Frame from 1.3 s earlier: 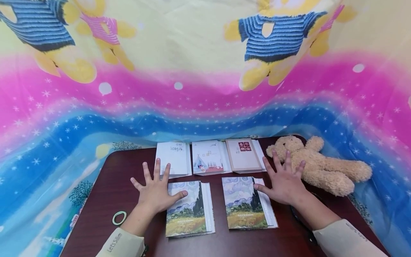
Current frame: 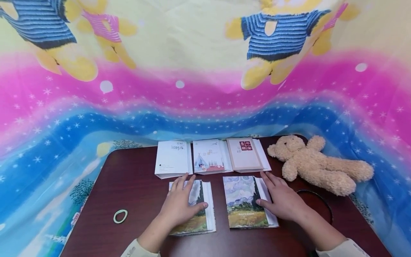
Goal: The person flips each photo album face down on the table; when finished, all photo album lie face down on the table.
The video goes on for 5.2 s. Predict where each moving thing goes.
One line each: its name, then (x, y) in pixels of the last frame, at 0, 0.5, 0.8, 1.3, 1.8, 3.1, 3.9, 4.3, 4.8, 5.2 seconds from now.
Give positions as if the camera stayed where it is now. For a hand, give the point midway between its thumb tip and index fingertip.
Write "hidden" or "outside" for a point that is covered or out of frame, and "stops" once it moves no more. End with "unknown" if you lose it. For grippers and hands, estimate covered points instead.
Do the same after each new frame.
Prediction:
photo album with landscape painting cover: (249, 202) (249, 202) (249, 202) (249, 202) (249, 202) (248, 201) (246, 199) (243, 198) (241, 197) (238, 195)
left hand: (202, 189) (211, 193) (217, 195) (227, 199) (231, 203) (236, 202) (236, 200) (236, 198) (234, 194) (235, 194)
right hand: (261, 186) (260, 191) (260, 194) (260, 196) (260, 197) (258, 199) (254, 198) (251, 197) (249, 197) (247, 196)

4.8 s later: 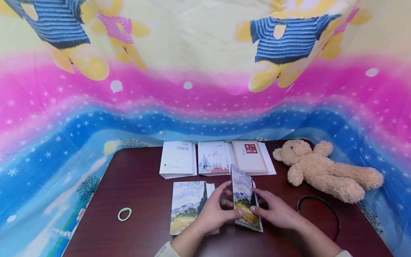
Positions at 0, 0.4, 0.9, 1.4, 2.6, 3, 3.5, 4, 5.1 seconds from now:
photo album with landscape painting cover: (245, 199) (243, 198) (239, 197) (236, 196) (240, 194) (243, 194) (247, 194) (253, 193) (259, 197)
left hand: (239, 196) (239, 196) (239, 194) (240, 193) (244, 193) (248, 195) (250, 195) (254, 197) (258, 210)
right hand: (254, 199) (252, 199) (247, 198) (244, 197) (246, 186) (249, 184) (253, 184) (259, 184) (273, 185)

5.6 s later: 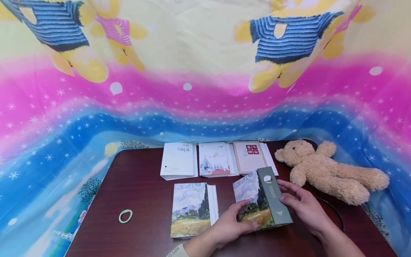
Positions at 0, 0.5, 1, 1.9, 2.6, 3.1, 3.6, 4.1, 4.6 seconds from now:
left hand: (257, 214) (255, 216) (253, 216) (253, 214) (251, 210) (242, 205) (232, 200) (219, 197) (208, 196)
right hand: (281, 188) (284, 192) (284, 196) (280, 202) (277, 202) (269, 198) (258, 194) (248, 192) (239, 195)

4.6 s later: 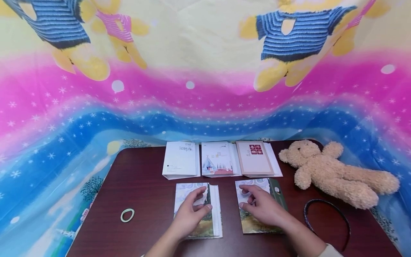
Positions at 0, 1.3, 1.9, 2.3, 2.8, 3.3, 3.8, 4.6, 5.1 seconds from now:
left hand: (211, 197) (184, 198) (180, 204) (181, 205) (182, 204) (181, 202) (184, 202) stops
right hand: (242, 196) (219, 207) (212, 210) (211, 210) (211, 210) (211, 210) (210, 210) (208, 211) (205, 211)

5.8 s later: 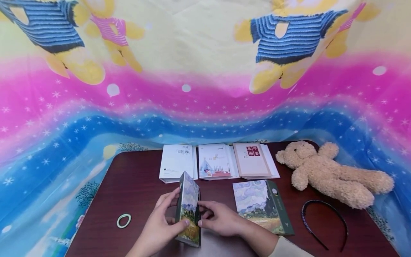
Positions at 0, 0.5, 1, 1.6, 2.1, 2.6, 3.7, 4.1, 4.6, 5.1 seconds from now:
photo album with landscape painting cover: (189, 209) (189, 209) (190, 210) (192, 210) (196, 209) (201, 209) (214, 211) stops
left hand: (187, 205) (190, 205) (192, 205) (197, 205) (202, 205) (202, 203) (211, 212) (210, 214) (210, 214) (207, 214)
right hand: (199, 213) (199, 212) (197, 203) (199, 197) (203, 195) (209, 194) (227, 196) (231, 197) (235, 200) (235, 202)

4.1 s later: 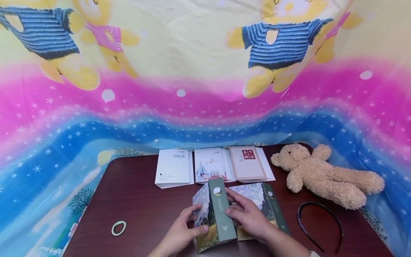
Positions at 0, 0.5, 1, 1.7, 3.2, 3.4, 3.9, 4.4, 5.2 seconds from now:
photo album with landscape painting cover: (212, 216) (212, 216) (210, 217) (204, 217) (197, 219) stops
left hand: (206, 217) (206, 218) (203, 218) (195, 216) (185, 212) (183, 211) (176, 199) (172, 195) (166, 189)
right hand: (227, 200) (231, 203) (231, 205) (226, 208) (220, 218) (220, 217) (214, 209) (209, 202) (198, 190)

